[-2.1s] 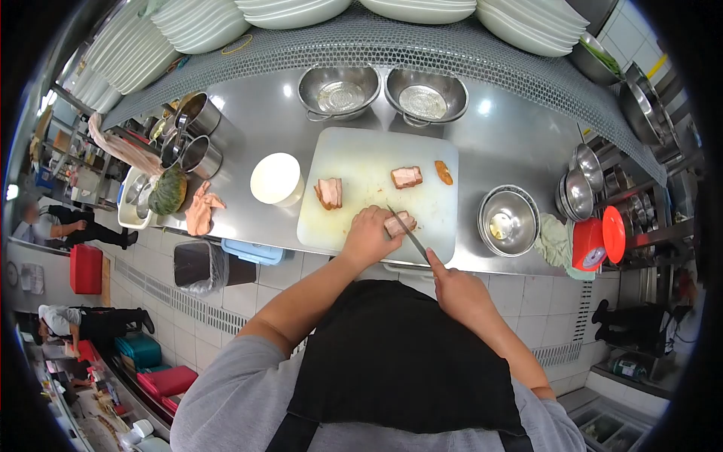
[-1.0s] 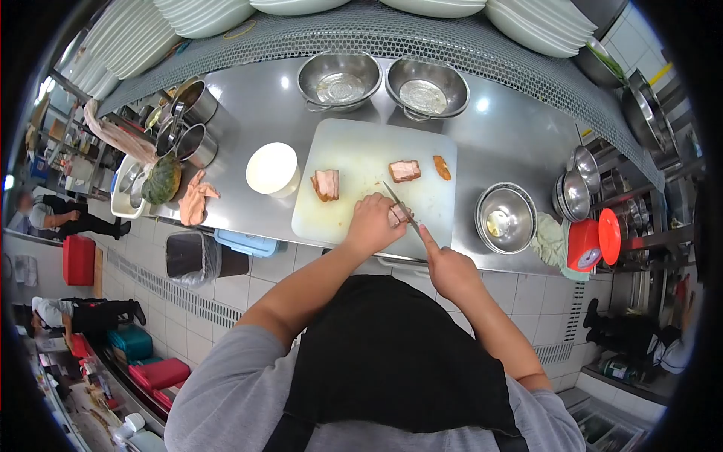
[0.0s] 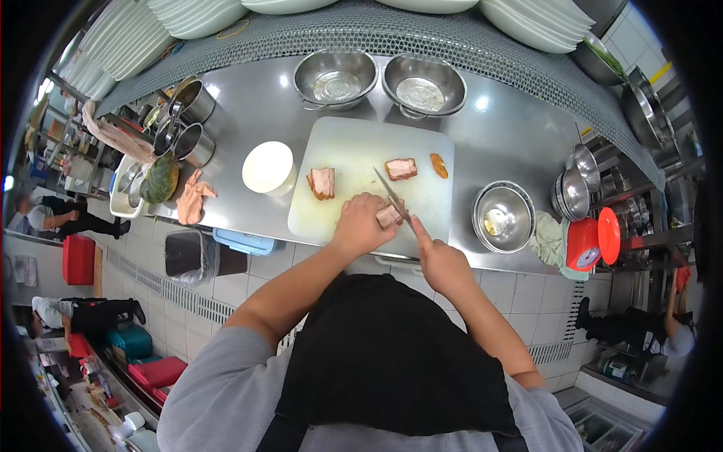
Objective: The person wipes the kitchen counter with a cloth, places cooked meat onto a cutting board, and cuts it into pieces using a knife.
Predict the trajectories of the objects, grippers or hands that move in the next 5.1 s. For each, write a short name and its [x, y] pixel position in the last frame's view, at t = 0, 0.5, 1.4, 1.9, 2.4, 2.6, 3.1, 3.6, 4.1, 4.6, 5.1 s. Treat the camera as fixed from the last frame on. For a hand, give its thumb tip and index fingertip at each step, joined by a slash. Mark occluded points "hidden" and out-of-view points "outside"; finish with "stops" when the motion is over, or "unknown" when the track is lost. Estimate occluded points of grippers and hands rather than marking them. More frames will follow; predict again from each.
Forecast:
knife with orange handle: [403, 211] [397, 234] [442, 241] [439, 262] stops
cooked pork belly piece: [390, 215] [390, 212] [398, 210] [403, 215] hidden hidden hidden [404, 215] stops
left hand: [390, 225]/[381, 203] [383, 228]/[376, 213] [402, 223]/[393, 187] [405, 223]/[405, 194] [404, 219]/[408, 209] [404, 218]/[406, 210] [406, 220]/[410, 193] [407, 229]/[405, 194] [407, 218]/[408, 197] [404, 223]/[408, 201] [406, 220]/[408, 211]
right hand: [422, 252]/[416, 217] [418, 272]/[410, 238] [453, 283]/[454, 247] [453, 296]/[451, 264] stops

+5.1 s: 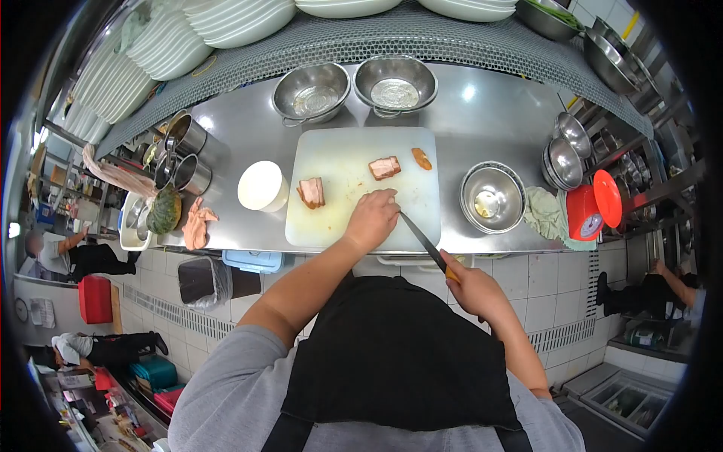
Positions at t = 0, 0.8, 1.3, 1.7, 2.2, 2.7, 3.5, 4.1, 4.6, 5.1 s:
knife with orange handle: [432, 250] [434, 240] [429, 241] [432, 248] [431, 247] [430, 235] [440, 224] [443, 216] [436, 224] [442, 231]
cooked pork belly piece: [392, 214] [389, 214] [389, 213] [390, 211] [391, 210] [383, 212] [406, 193] stops
left hand: [395, 216]/[396, 207] [390, 225]/[392, 203] [393, 217]/[391, 210] [392, 217]/[391, 210] [393, 214]/[391, 198] [387, 230]/[375, 190] [404, 210]/[399, 184] [330, 199]/[300, 173] [327, 197]/[292, 177] [311, 202]/[296, 187]
right hand: [451, 282]/[444, 251] [451, 276]/[444, 246] [451, 278]/[443, 248] [452, 283]/[444, 252] [451, 281]/[443, 252] [449, 267]/[442, 238] [455, 260]/[452, 230] [460, 256]/[459, 222] [451, 263]/[451, 228] [457, 270]/[458, 235]

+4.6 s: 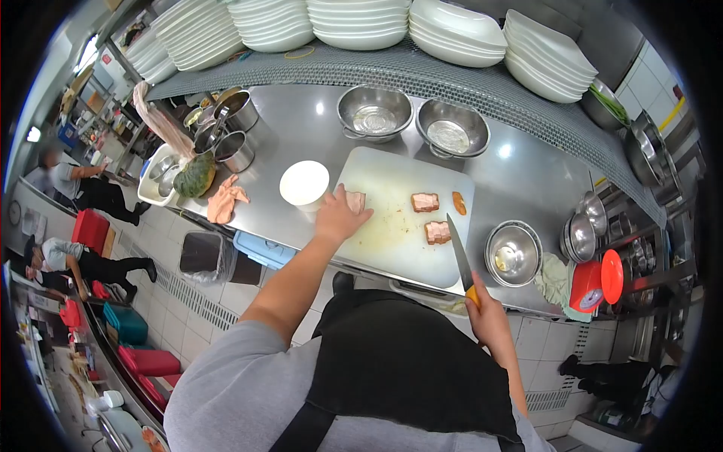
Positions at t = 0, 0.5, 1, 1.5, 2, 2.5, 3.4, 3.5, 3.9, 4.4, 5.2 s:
knife with orange handle: [463, 264] [466, 272] [456, 262] [415, 260] [409, 260] [403, 252] [411, 248] [407, 240] [408, 247] [403, 255] [400, 254]
cooked pork belly piece: [354, 202] [351, 200] [398, 236] stops
left hand: [367, 214]/[339, 185] [351, 214]/[340, 196] [393, 247]/[385, 225] [393, 250]/[388, 229] [392, 248]/[389, 230] [392, 248]/[389, 230] [399, 244]/[395, 228] [399, 244]/[395, 227] [399, 245]/[394, 228] [388, 249]/[384, 232] [387, 248]/[384, 233]
right hand: [468, 302]/[475, 271] [470, 310]/[478, 279] [462, 303]/[469, 272] [428, 298]/[426, 266] [420, 295]/[419, 264] [416, 290]/[414, 260] [425, 285]/[422, 254] [421, 279]/[418, 249] [420, 286]/[417, 255] [417, 291]/[414, 259] [413, 291]/[409, 262]

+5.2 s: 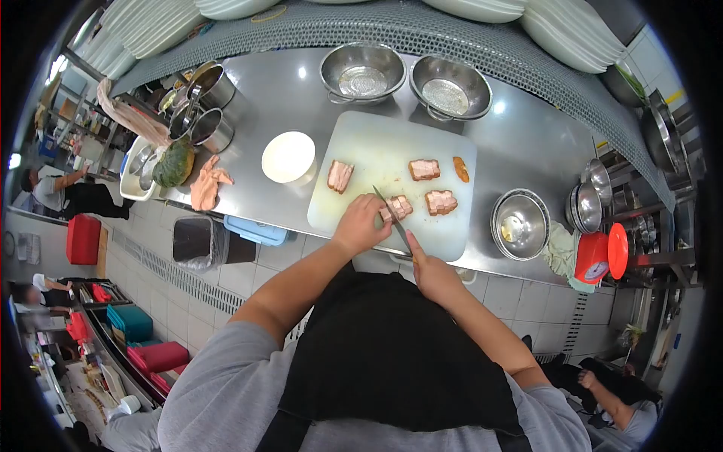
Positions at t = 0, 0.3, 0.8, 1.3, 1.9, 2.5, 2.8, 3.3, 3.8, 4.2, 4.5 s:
knife with orange handle: [400, 228] [418, 220] [424, 234] [471, 223] [471, 226] [482, 219] [468, 222] [437, 233] [410, 226] [421, 228] [421, 230]
cooked pork belly piece: [395, 209] [393, 209] [396, 207] [446, 196] stops
cooked pork belly piece with browned skin: [340, 175] [340, 175] [340, 175] [340, 175] [340, 175] [342, 173] [340, 177] [371, 190] [383, 206] [391, 208] [389, 209]
left hand: [386, 222]/[382, 206] [389, 225]/[379, 195] [396, 222]/[389, 196] [445, 211]/[438, 186] [439, 219]/[438, 182] [364, 189]/[344, 167] [345, 190]/[326, 181] [370, 209]/[357, 178] [385, 217]/[376, 197] [389, 204]/[385, 198] [386, 202]/[380, 199]
right hand: [416, 267]/[411, 236] [433, 266]/[430, 231] [436, 274]/[434, 240] [479, 267]/[481, 232] [480, 266]/[482, 234] [486, 268]/[495, 232] [474, 270]/[483, 234] [448, 280]/[451, 243] [427, 270]/[424, 235] [433, 271]/[434, 235] [434, 273]/[435, 239]

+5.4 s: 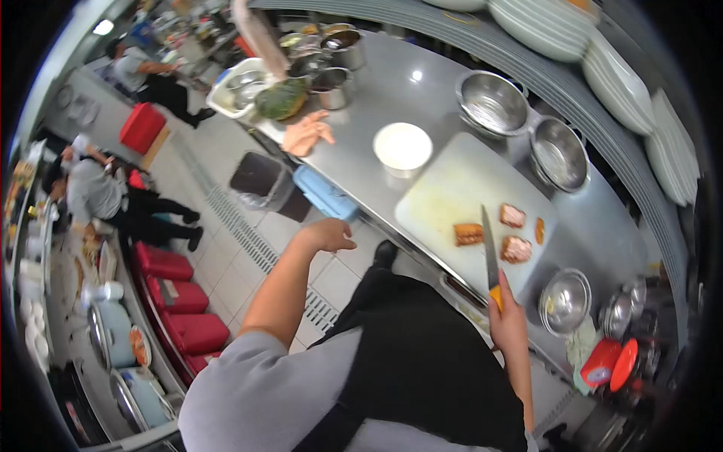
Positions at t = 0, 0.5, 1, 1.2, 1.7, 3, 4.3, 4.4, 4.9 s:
knife with orange handle: [491, 263] [478, 257] [483, 256] [475, 238] [477, 251] [488, 248] [484, 242] [476, 242] [473, 254]
left hand: [351, 247]/[343, 236] [463, 246]/[463, 221] [462, 244]/[464, 225] [462, 243]/[464, 224] [461, 242]/[464, 224] [471, 241]/[473, 224] [456, 239]/[457, 213] [458, 241]/[458, 213] [459, 244]/[457, 222]
right hand: [492, 301]/[505, 268] [477, 300]/[487, 268] [486, 293]/[491, 264] [479, 279]/[485, 250] [481, 290]/[487, 260] [495, 285]/[497, 255] [484, 286]/[494, 253] [480, 286]/[489, 253] [477, 294]/[483, 264]

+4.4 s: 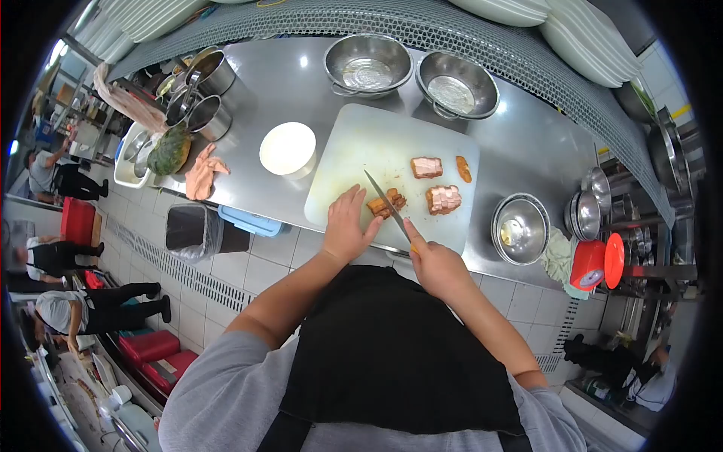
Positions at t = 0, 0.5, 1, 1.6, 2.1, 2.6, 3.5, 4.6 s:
knife with orange handle: [393, 211] [394, 225] [392, 223] [417, 217] [420, 226] [359, 174] [339, 164] [339, 164]
cooked pork belly piece with browned skin: [386, 203] [386, 204] [386, 204] [385, 206] [395, 199] [387, 197] [380, 202] [444, 194]
left hand: [376, 217]/[363, 190] [379, 219]/[367, 198] [379, 219]/[369, 200] [386, 221]/[370, 188] [397, 216]/[393, 183] [331, 208]/[324, 179] [288, 208]/[288, 186] [302, 213]/[302, 192]
right hand: [415, 254]/[411, 218] [414, 264]/[409, 230] [414, 258]/[406, 224] [427, 260]/[427, 225] [432, 266]/[432, 234] [368, 216]/[372, 185] [369, 212]/[395, 175] [437, 195]/[470, 167]

